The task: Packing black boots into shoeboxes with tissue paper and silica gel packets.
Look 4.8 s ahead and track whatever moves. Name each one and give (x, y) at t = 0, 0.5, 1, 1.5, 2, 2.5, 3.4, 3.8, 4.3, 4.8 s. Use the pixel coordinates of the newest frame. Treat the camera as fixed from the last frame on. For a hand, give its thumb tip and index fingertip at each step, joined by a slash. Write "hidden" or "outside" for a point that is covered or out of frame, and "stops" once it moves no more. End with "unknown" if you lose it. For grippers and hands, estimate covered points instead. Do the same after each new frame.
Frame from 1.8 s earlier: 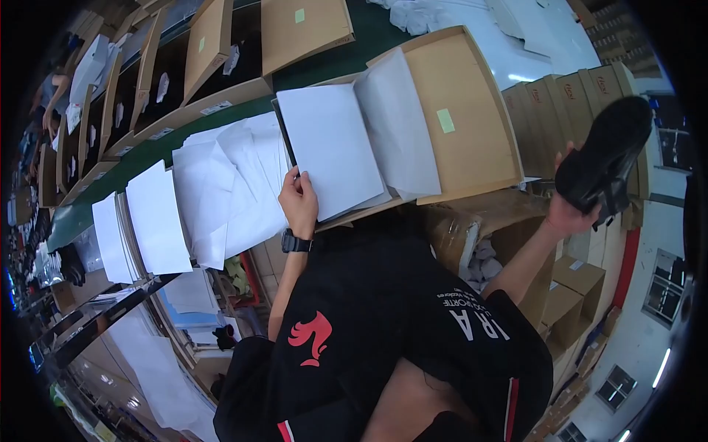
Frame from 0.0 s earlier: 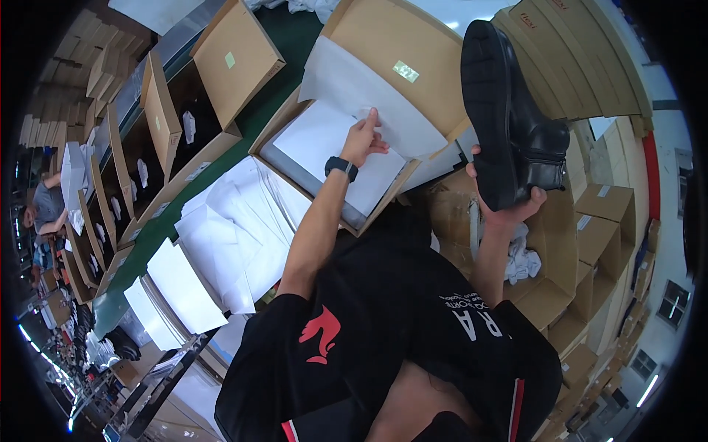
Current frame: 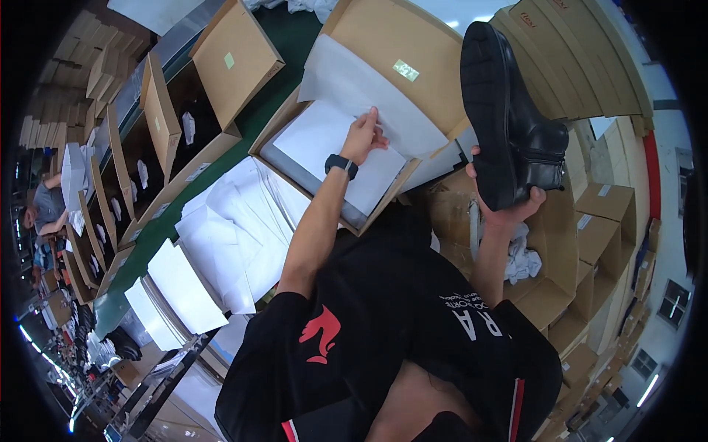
brown cardboard shoebox: (360, 116) (360, 116) (360, 116) (360, 116) (360, 116) (360, 116) (363, 141) stops
black ankle boot: (509, 122) (508, 112) (418, 202) (422, 151) (383, 194) (359, 147) (354, 182) stops
translucent tissue paper: (365, 97) (392, 112) (387, 115) (379, 114) (390, 83) (411, 110) stops
crumpled white paper wad: hidden hidden hidden hidden hidden hidden (334, 13) (332, 20) (330, 163) (318, 167)
left hand: (377, 108)/(382, 124) (319, 74)/(365, 79) outside (340, 98)/(318, 91) (306, 15)/(348, 14) (303, 192)/(272, 186) (296, 244)/(275, 233) (260, 104)/(254, 92) (271, 147)/(302, 143) (280, 162)/(299, 151)
right hand: (541, 193)/(514, 133) (543, 177)/(513, 119) (485, 212)/(460, 156) (459, 191)/(441, 136) (422, 230)/(402, 176) (387, 192)/(363, 160) (316, 17)/(321, 7) outside (355, 150)/(346, 132) (322, 195)/(321, 155)

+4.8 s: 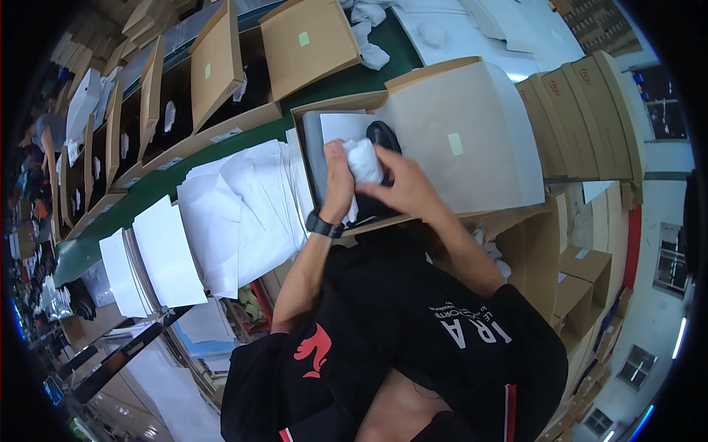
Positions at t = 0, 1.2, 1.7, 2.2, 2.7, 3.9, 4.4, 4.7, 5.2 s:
brown cardboard shoebox: (404, 155) (401, 159) (406, 158) (392, 152) (392, 152) (357, 165) (359, 162) (432, 154) (514, 132)
translucent tissue paper: (465, 138) (465, 138) (383, 132) (326, 161) (350, 179) hidden hidden hidden hidden
crumpled white paper wad: (364, 161) (370, 114) hidden hidden hidden hidden hidden hidden hidden
left hand: (333, 144)/(348, 142) (336, 189)/(305, 165) (323, 187)/(301, 170) (396, 214)/(384, 189) (369, 207)/(335, 198) (277, 169)/(298, 162) (318, 165)/(329, 164) (391, 166)/(384, 151) (450, 181)/(453, 177)
right hand: (364, 186)/(371, 151) (557, 140)/(556, 103) (347, 173)/(341, 146) (348, 169)/(334, 169) (325, 167)/(315, 157) (334, 228)/(332, 194) (399, 174)/(403, 177) (474, 180)/(484, 178) (466, 149)/(472, 141)

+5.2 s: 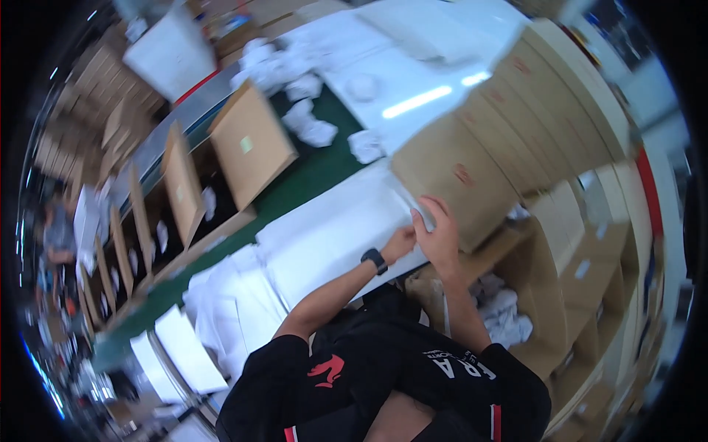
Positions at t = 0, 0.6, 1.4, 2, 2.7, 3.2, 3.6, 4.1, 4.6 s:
brown cardboard shoebox: (456, 182) (446, 210) stops
brown cardboard shoebox: (230, 166) (239, 171) (302, 225) (278, 282) (235, 278) (286, 268) (293, 272) stops
black ankle boot: hidden hidden (303, 235) (337, 295) (401, 242) hidden hidden hidden hidden
black ankle boot: hidden hidden (286, 255) (294, 336) (377, 269) hidden hidden hidden hidden
translucent tissue paper: hidden hidden hidden hidden hidden outside outside outside (256, 324)
left hand: (422, 237)/(426, 232) (299, 298)/(283, 286) (321, 297)/(315, 289) (264, 311)/(256, 306) (181, 330)/(179, 305) (279, 339)/(277, 334) (193, 438)/(190, 438) (211, 420)/(207, 414) (199, 372)/(179, 371)
right hand: (414, 214)/(420, 203) (274, 171)/(279, 169) (294, 271)/(314, 247) (384, 336)/(412, 297) (411, 265)/(427, 247) (395, 284)/(411, 269) (299, 316)/(287, 287) (234, 389)/(218, 372) (321, 198)/(326, 192)

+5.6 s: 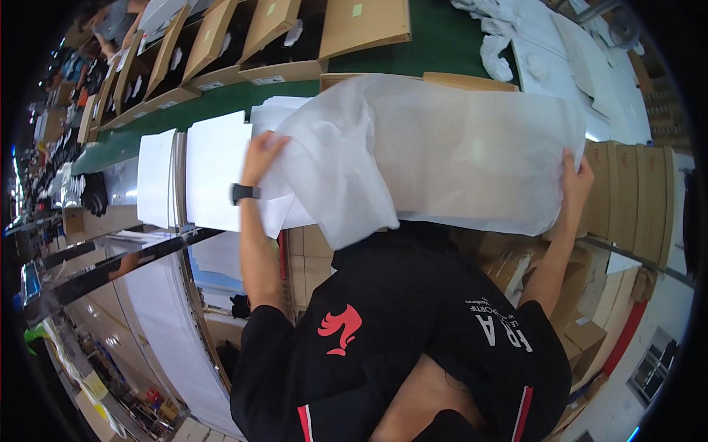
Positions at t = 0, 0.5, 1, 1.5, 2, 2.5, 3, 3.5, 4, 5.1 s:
brown cardboard shoebox: (431, 144) (431, 144) (431, 144) (431, 144) (424, 153) (404, 146) (404, 146) (404, 146) (404, 146) (428, 127)
black ankle boot: hidden hidden hidden (528, 198) (518, 221) (564, 253) (366, 131) (348, 140) (341, 139) hidden
translucent tissue paper: (426, 155) (419, 146) (412, 137) (405, 142) (391, 142) (391, 142) (391, 142) (386, 143) (385, 142) (421, 129)
crumpled white paper wad: hidden hidden hidden (528, 105) (528, 105) hidden hidden hidden hidden (507, 101)
left hand: (286, 141)/(281, 140) (348, 121)/(322, 101) (368, 178)/(380, 117) (379, 171)/(376, 118) (410, 222)/(414, 195) (515, 278)/(544, 244) (278, 200)/(272, 195) (288, 247)/(295, 229) (339, 177)/(321, 162) (376, 211)/(381, 177)
right hand: (565, 149)/(565, 152) (572, 140)/(580, 140) (406, 179)/(394, 125) (530, 204)/(537, 200) (534, 221)/(552, 208) (563, 283)/(569, 249) (362, 161)/(377, 132) (343, 147)/(355, 138) (352, 196)/(363, 193) (515, 105)/(517, 96)

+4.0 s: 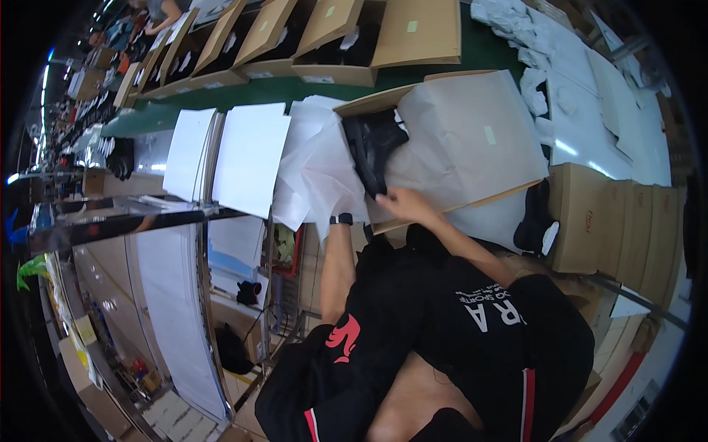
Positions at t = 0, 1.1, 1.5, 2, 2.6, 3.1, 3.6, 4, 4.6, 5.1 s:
brown cardboard shoebox: (431, 152) (453, 145) (446, 143) (431, 148) (417, 157) (427, 156) (434, 160) stops
translucent tissue paper: (415, 155) (467, 141) (459, 137) (427, 142) (404, 159) (416, 160) (435, 148) (427, 156) stops
crumpled white paper wad: hidden (535, 131) (543, 120) (446, 214) (391, 209) hidden hidden hidden hidden hidden
left hand: (367, 182)/(352, 164) (397, 218)/(407, 186) (385, 200)/(385, 194) (354, 182)/(353, 179) (370, 201)/(368, 194) (371, 197)/(376, 181) (419, 149)/(418, 129) (319, 135)/(314, 124) (247, 169)/(222, 162) (235, 172)/(212, 165)
right hand: (377, 200)/(388, 200) (543, 135)/(545, 127) (542, 122)/(547, 116) (453, 219)/(449, 186) (406, 211)/(395, 192) (396, 227)/(395, 215) (409, 197)/(425, 185) (541, 210)/(543, 208) (501, 231)/(501, 227) (549, 248)/(564, 252)

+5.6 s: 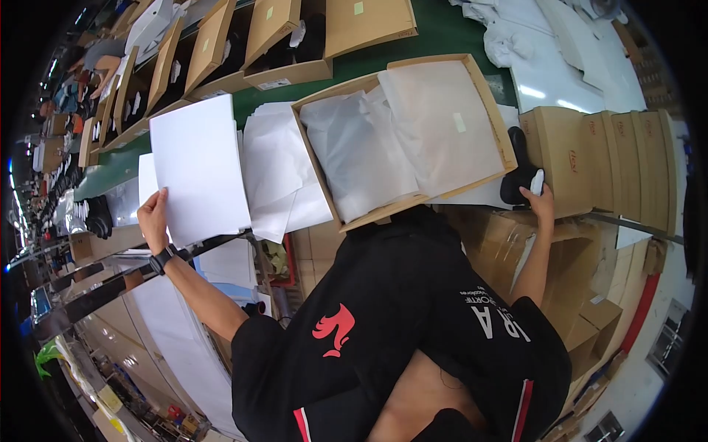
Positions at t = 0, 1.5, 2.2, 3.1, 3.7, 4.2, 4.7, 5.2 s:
black ankle boot: (520, 171) (470, 119) (386, 163) (390, 169) (395, 164) (397, 137) stops
translucent tissue paper: (398, 141) (398, 141) (398, 141) (443, 103) (442, 121) stops
white paper sheet: (199, 169) (368, 154) (357, 130) stops
crumpled white paper wad: (503, 46) (503, 46) (503, 46) (503, 46) (511, 38) (436, 155) (399, 184) (376, 159)
left hand: (165, 192)/(165, 192) (351, 166)/(341, 165) (353, 176)/(347, 159) (385, 165)/(367, 148) (399, 199)/(385, 173) (382, 125)/(395, 120) (348, 142)/(389, 149) (326, 135)/(356, 142)
right hand: (520, 189)/(532, 183) (506, 172)/(460, 131) (397, 203)/(391, 174) (449, 111)/(453, 96) (490, 52)/(502, 44) (467, 113)/(447, 136) (429, 133)/(415, 157) (380, 174)/(372, 141)

